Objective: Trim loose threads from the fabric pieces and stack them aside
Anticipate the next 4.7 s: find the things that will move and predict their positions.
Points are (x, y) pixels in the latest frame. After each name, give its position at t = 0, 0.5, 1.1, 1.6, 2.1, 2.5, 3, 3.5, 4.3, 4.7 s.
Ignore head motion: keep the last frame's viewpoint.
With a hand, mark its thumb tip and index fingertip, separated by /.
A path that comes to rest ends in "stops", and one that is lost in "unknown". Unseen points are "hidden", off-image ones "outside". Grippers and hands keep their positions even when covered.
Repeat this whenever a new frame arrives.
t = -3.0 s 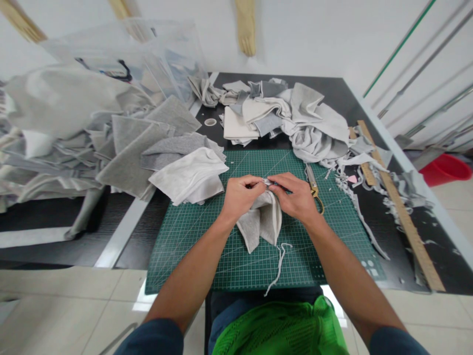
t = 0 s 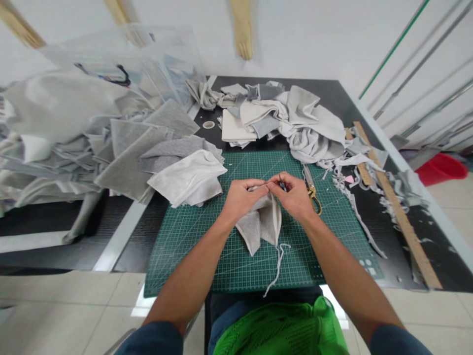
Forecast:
light gray fabric piece: (259, 218) (258, 216) (258, 216) (258, 217) (258, 217) (257, 215) (252, 197) (259, 208) (261, 210) (260, 187)
small dark thread snips: (282, 185) (278, 183) (276, 186) (275, 187) (276, 187) (286, 181) (285, 183) (293, 176) (283, 204) (296, 174)
left hand: (269, 188)/(269, 186) (263, 182)/(265, 181) (264, 186)/(266, 183) (263, 186)/(265, 184) (264, 186)/(265, 185) (261, 180)/(261, 180) (239, 167)/(242, 168) (231, 166)/(233, 163) (243, 205)/(237, 205) (234, 177)/(232, 167)
right hand: (269, 185)/(268, 187) (268, 186)/(266, 181) (266, 189)/(262, 183) (265, 189)/(261, 184) (265, 189)/(261, 185) (272, 181)/(270, 176) (276, 191)/(274, 185) (282, 172)/(283, 171) (281, 210)/(286, 214) (287, 175)/(288, 167)

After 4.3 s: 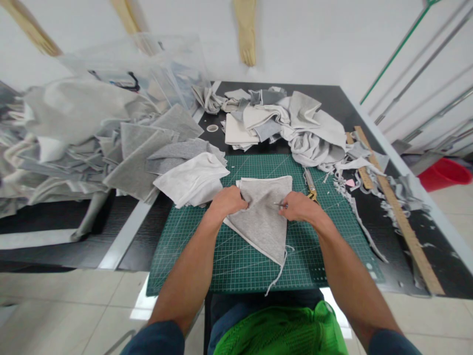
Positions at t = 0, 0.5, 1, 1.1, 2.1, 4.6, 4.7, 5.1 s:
light gray fabric piece: (262, 212) (261, 189) (261, 186) (253, 187) (196, 174) (199, 178) (199, 178) (187, 181)
small dark thread snips: (284, 206) (297, 177) (290, 176) (280, 172) (244, 173) hidden hidden hidden
off-white gathered fabric piece: (262, 114) (262, 114) (262, 114) (262, 114) (262, 114) (277, 175) (277, 189) (266, 185)
left hand: (244, 206)/(239, 206) (236, 179)/(235, 169) (239, 183)/(237, 186) (229, 180)/(228, 185) (214, 184)/(216, 179) (257, 177)/(262, 175) (254, 177)/(258, 174) (233, 172)/(225, 162)
right hand: (281, 212)/(286, 216) (287, 178)/(288, 169) (283, 175)/(282, 174) (272, 173)/(272, 177) (244, 169)/(243, 162) (288, 178)/(286, 176) (286, 189)/(288, 187) (280, 181)/(293, 169)

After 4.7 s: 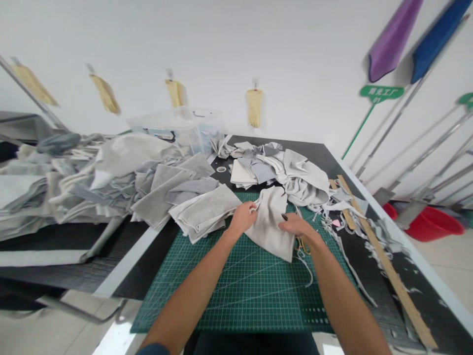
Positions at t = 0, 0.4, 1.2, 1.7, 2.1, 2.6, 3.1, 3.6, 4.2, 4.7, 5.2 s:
light gray fabric piece: (209, 210) (200, 211) (170, 207) (196, 226) stops
small dark thread snips: hidden hidden (246, 221) (278, 216) (282, 214) (277, 214) (276, 218) (277, 218) (274, 219) (272, 222) (271, 223)
off-white gathered fabric piece: (272, 223) (263, 219) (234, 228) (254, 240) (260, 245) (258, 245) (258, 244) (256, 243) (254, 238) (255, 242) (253, 242)
stack of pale fabric pieces: (202, 219) (197, 217) (167, 211) (191, 233) stops
left hand: (253, 212)/(257, 210) (236, 207)/(231, 198) (200, 195)/(202, 194) (239, 213)/(236, 212) (244, 219)/(238, 215) (249, 211)/(250, 210) (259, 216)/(257, 222) (251, 209)/(252, 211) (254, 214)/(252, 216) (253, 218)/(257, 210) (253, 217)/(252, 216)
right hand: (280, 224)/(282, 222) (276, 217)/(287, 207) (247, 224)/(239, 220) (277, 221)/(273, 210) (279, 213)/(278, 212) (271, 212)/(270, 210) (267, 215)/(266, 216) (268, 216)/(268, 216) (268, 214)/(264, 213) (267, 220)/(264, 218) (263, 221)/(265, 212)

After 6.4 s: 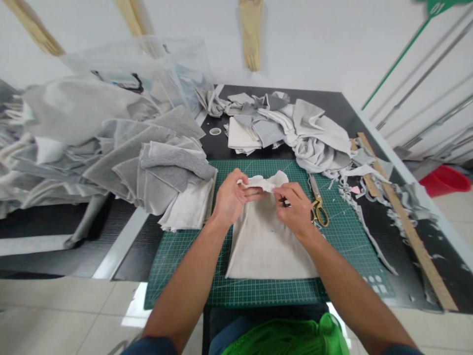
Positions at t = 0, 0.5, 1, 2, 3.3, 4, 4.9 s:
small dark thread snips: (285, 201) (280, 192) stops
left hand: (243, 172)/(245, 184) (251, 186)/(247, 175) (252, 185)/(248, 174) (252, 186)/(248, 175) (255, 185)/(251, 175) stops
right hand: (281, 198)/(271, 193) (275, 194)/(273, 183) (276, 193)/(270, 181) (278, 192)/(272, 183) stops

